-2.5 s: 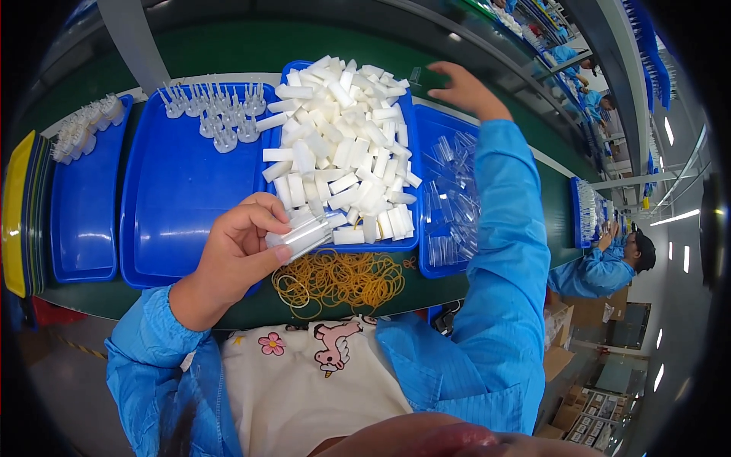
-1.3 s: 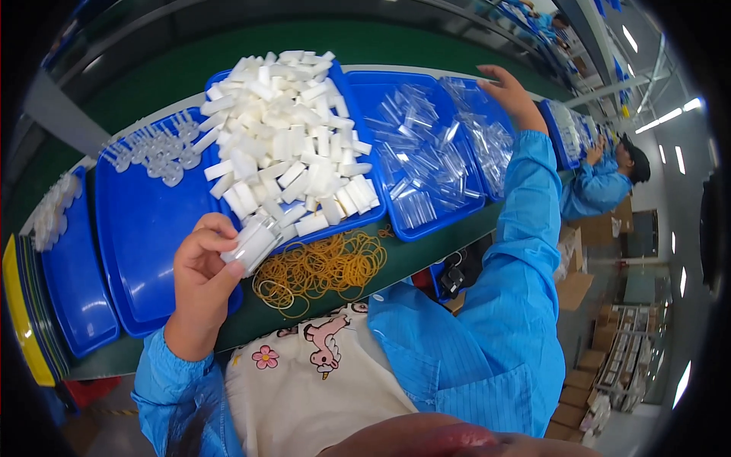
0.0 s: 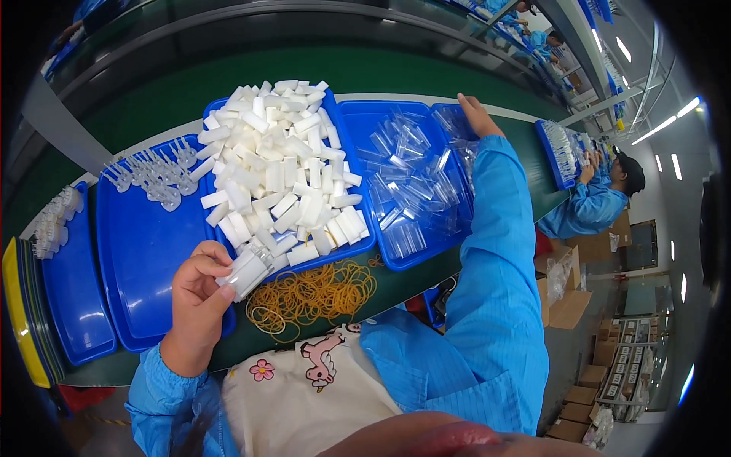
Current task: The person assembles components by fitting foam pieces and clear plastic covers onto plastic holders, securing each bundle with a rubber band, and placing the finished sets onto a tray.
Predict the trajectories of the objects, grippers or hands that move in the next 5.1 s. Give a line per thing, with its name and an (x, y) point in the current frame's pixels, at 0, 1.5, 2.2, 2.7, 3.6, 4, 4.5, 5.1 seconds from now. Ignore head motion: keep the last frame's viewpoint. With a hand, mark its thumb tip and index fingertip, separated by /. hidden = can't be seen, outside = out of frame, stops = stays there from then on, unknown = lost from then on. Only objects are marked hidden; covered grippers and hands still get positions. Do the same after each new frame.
left hand: (233, 293)/(225, 276) (222, 282)/(217, 268) (235, 285)/(225, 270) (236, 288)/(226, 273) (220, 279)/(215, 265) (215, 277)/(213, 262) (219, 278)/(216, 263) (226, 279)/(220, 264)
right hand: (456, 100)/(461, 98) (482, 117)/(478, 118) (444, 114)/(442, 121) (471, 96)/(455, 95) (484, 136)/(485, 119) (464, 122)/(462, 123) (444, 114)/(440, 120) (451, 99)/(438, 108)

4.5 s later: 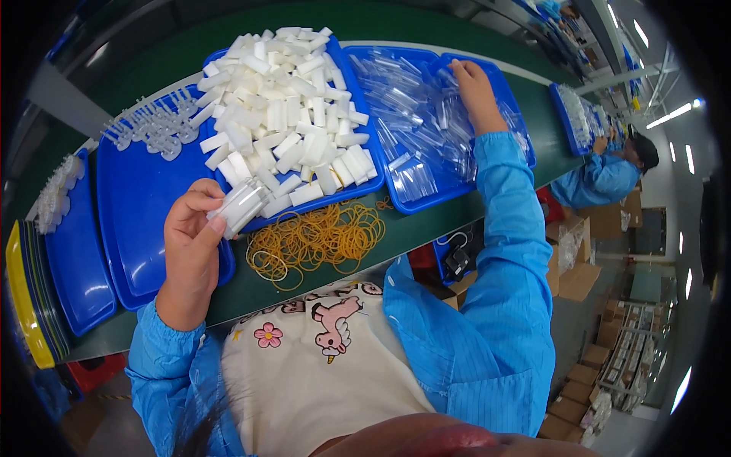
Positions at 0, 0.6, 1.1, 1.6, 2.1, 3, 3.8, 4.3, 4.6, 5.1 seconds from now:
bunch of clear plastic covers: (495, 133) (495, 133) (495, 133) (495, 133) (495, 133) (478, 99) (476, 79) stops
right hand: (451, 63)/(447, 69) (458, 50)/(445, 60) (469, 51)/(465, 59) (443, 48)/(430, 55) (522, 139)/(532, 135) (487, 75)/(491, 76) (473, 103)/(479, 103) (508, 154)/(512, 136) (497, 109)/(503, 95) (501, 82)/(504, 88)

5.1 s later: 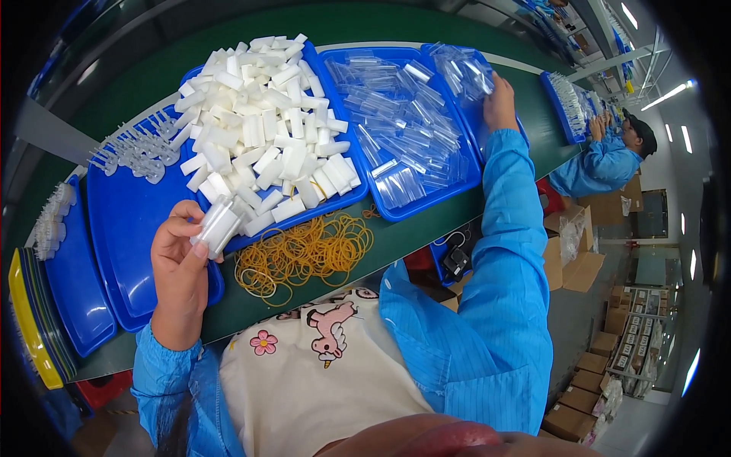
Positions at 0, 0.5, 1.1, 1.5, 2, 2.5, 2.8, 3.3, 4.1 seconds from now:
holder filled with foam pieces and clear covers: (219, 226) (211, 214) (219, 241) (253, 297) (251, 329) (273, 327) (238, 315) (225, 331) (265, 346)
clear plastic cover: hidden hidden hidden hidden hidden (344, 257) (405, 179) hidden hidden
left hand: (201, 247)/(196, 231) (183, 226)/(184, 192) (197, 266)/(190, 231) (230, 316)/(226, 286) (233, 346)/(230, 317) (255, 342)/(249, 310) (224, 330)/(224, 300) (212, 358)/(216, 301) (300, 352)/(278, 334)
right hand: (492, 75)/(495, 81) (518, 99)/(514, 97) (456, 177)/(454, 163) (390, 184)/(388, 163) (403, 177)/(394, 157) (371, 263)/(365, 254) (423, 192)/(422, 175) (323, 288)/(314, 283) (311, 329)/(309, 324)

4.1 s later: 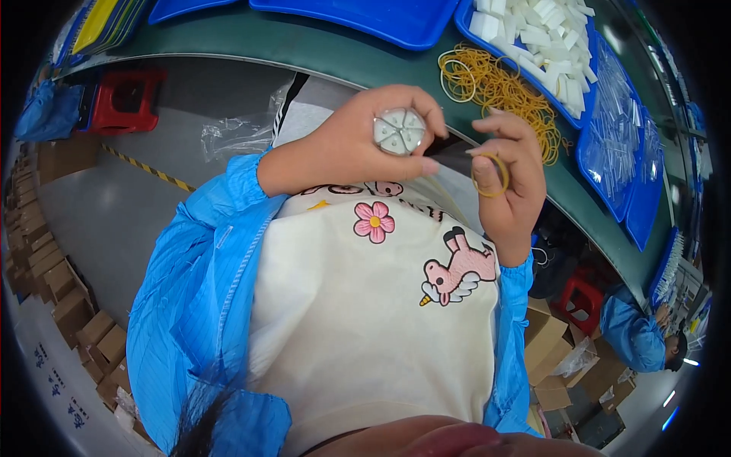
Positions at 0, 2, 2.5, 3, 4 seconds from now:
holder filled with foam pieces and clear covers: (400, 130) (429, 142) (447, 124) (449, 116) (438, 121)
yellow rubber band: (491, 174) (430, 140) (460, 122) (460, 112) (451, 116)
left hand: (427, 172)/(431, 132) (422, 169)/(460, 85) (415, 154)/(437, 102) (431, 162)/(440, 96) (426, 175)/(443, 114)
right hand: (467, 161)/(479, 152) (432, 159)/(442, 122) (460, 146)/(487, 93) (476, 133)/(487, 117) (453, 124)/(476, 100)

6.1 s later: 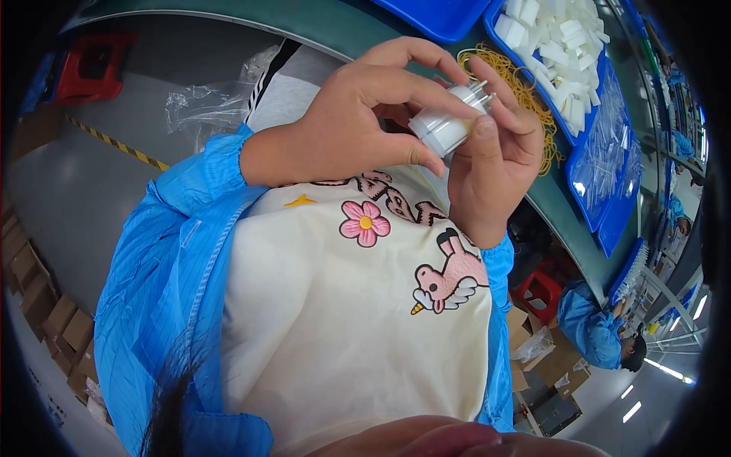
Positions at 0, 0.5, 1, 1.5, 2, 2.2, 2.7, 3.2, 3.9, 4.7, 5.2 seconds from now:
holder filled with foam pieces and clear covers: (449, 120) (445, 118) (444, 126) (447, 112) (422, 112) (412, 154) (415, 149) (409, 154) (342, 0) hidden hidden
yellow rubber band: (464, 121) (454, 105) (455, 124) (452, 109) (415, 111) (396, 147) hidden hidden hidden hidden hidden
left hand: (429, 173)/(466, 114) (429, 175)/(462, 128) (428, 178)/(464, 118) (425, 159)/(463, 73) (415, 154)/(446, 101) (410, 191)/(446, 144) (397, 172)/(433, 125) (403, 174)/(429, 139) (379, 50)/(375, 25) unknown
right hand: (476, 119)/(496, 109) (478, 112)/(481, 83) (483, 125)/(486, 99) (477, 115)/(483, 85) (432, 134)/(514, 69) (392, 195)/(430, 86) (363, 154)/(397, 118) (374, 147)/(400, 102) (458, 160)/(543, 103) (572, 201)/(590, 203) (571, 199)/(584, 201)

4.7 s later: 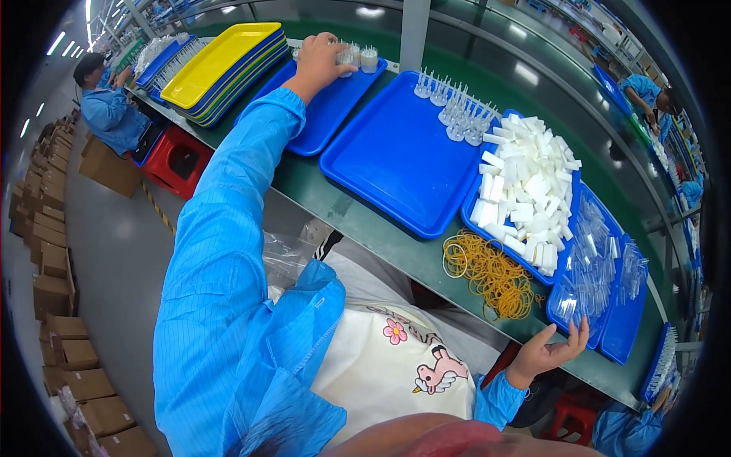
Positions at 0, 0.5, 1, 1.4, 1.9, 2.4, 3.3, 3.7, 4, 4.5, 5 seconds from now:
clear plastic pronged holder: hidden hidden (414, 56) (501, 162) (503, 191) (497, 209) (501, 185) (502, 193) (499, 189) (501, 193) (498, 211)
white foam piece: hidden hidden (525, 218) (531, 200) (538, 206) (508, 219) (502, 192) (503, 205) (500, 199) (503, 205) (502, 222)
white foam piece: hidden hidden hidden hidden hidden (531, 235) (550, 214) (548, 209) (547, 204) (534, 211) (512, 215)
left hand: (353, 69)/(346, 47) (417, 89)/(408, 71) (413, 57)/(417, 61) (486, 160)/(495, 148) (484, 197)/(499, 175) (485, 220)/(501, 199) (487, 192)/(497, 170) (486, 198)/(499, 178) (484, 191)/(492, 171) (487, 198)/(497, 177) (488, 219)/(498, 198)
right hand: (557, 327)/(573, 322) (554, 326)/(565, 322) (534, 230)/(536, 209) (537, 215)/(542, 205) (544, 222)/(549, 209) (510, 233)/(515, 213) (550, 224)/(557, 210) (546, 222)/(550, 208) (548, 222)/(553, 210) (538, 226)/(545, 206) (511, 231)/(517, 210)

